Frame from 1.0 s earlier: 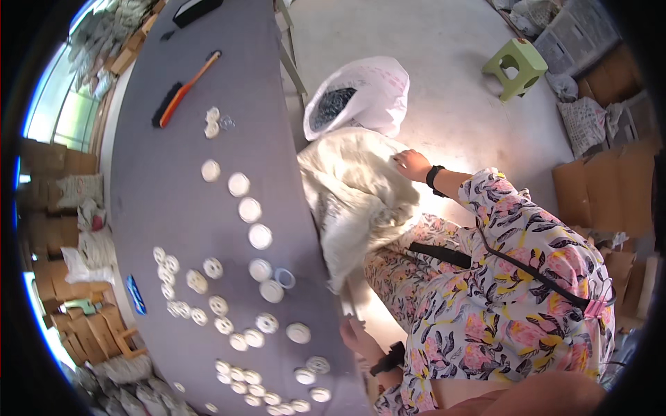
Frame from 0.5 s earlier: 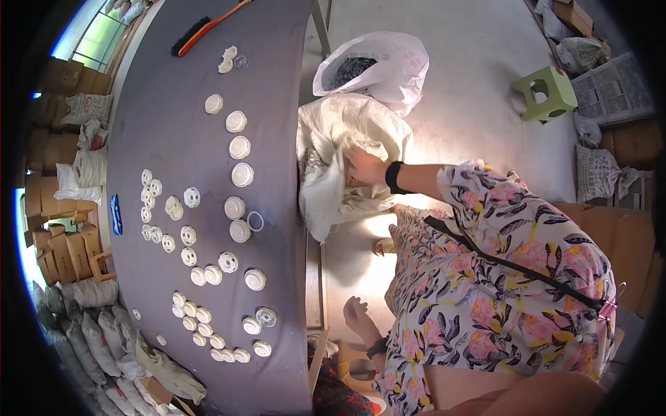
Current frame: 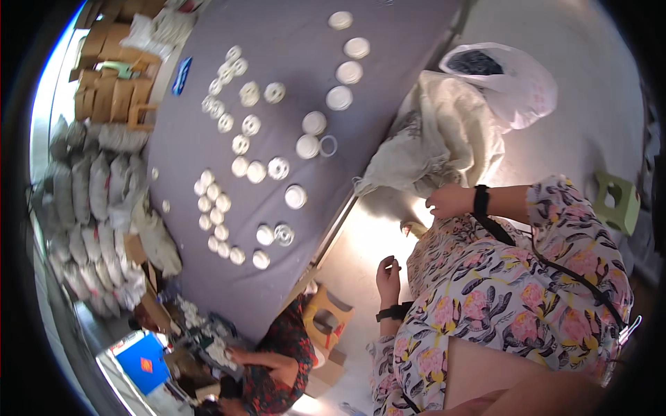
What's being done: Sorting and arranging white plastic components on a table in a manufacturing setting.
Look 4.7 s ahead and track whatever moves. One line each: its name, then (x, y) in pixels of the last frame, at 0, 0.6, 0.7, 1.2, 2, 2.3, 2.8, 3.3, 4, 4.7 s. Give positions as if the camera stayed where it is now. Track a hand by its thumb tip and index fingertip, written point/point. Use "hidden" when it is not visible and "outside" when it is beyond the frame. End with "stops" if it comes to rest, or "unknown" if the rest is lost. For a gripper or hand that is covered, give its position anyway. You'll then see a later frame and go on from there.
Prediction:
cream woven sack: (442, 140) (435, 139) (438, 143) (414, 142) (389, 175) (392, 178) (470, 123) (477, 117) (464, 128) (485, 117)
left hand: (396, 261)/(393, 257) (416, 275)/(413, 273) (418, 276)/(415, 274) (416, 286)/(414, 283) (355, 241)/(346, 235) (376, 251)/(360, 245) (291, 314)/(274, 321) (363, 308)/(353, 306) (375, 307)/(367, 303) (325, 290)/(321, 282)
right hand: (433, 210)/(430, 206) (428, 161)/(423, 153) (430, 159)/(423, 151) (429, 187)/(425, 184) (419, 213)/(412, 206) (396, 232)/(385, 219) (448, 139)/(444, 130) (449, 135)/(449, 129) (449, 127)/(452, 128) (492, 124)/(490, 129)

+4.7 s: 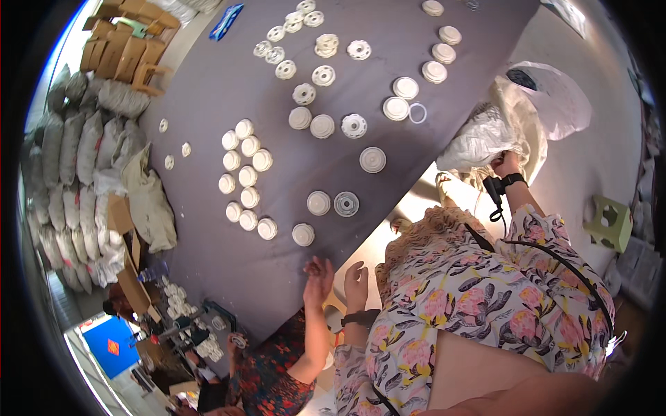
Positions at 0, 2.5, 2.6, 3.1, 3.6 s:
cream woven sack: (497, 137) (486, 129) stops
white round plastic cap: (450, 35) (450, 35) (450, 37) (415, 59) (325, 113)
white round plastic cap: (434, 72) (434, 72) (434, 72) (418, 98) (342, 156)
white round plastic cap: (405, 88) (405, 88) (405, 88) (405, 88) (321, 142)
white round plastic cap: (395, 108) (395, 108) (395, 108) (395, 108) (323, 165)
white round plastic cap: (373, 159) (373, 159) (373, 159) (347, 169) (287, 213)
translucent round plastic part: (347, 204) (344, 204) (349, 198) (344, 198) (289, 246)
white domed plastic cap: (318, 203) (318, 203) (318, 203) (318, 203) (277, 231)
white scalloped perforated disc: (354, 126) (354, 126) (354, 126) (354, 126) (304, 156)
left hand: (366, 268)/(362, 262) (360, 203)/(329, 198) (375, 194)/(344, 183) (369, 177)/(354, 161) (310, 217)/(294, 203)
right hand: (504, 144)/(502, 148) (447, 79)/(447, 73) (445, 58)/(449, 44) (412, 108)/(409, 82) (333, 166)/(326, 136)

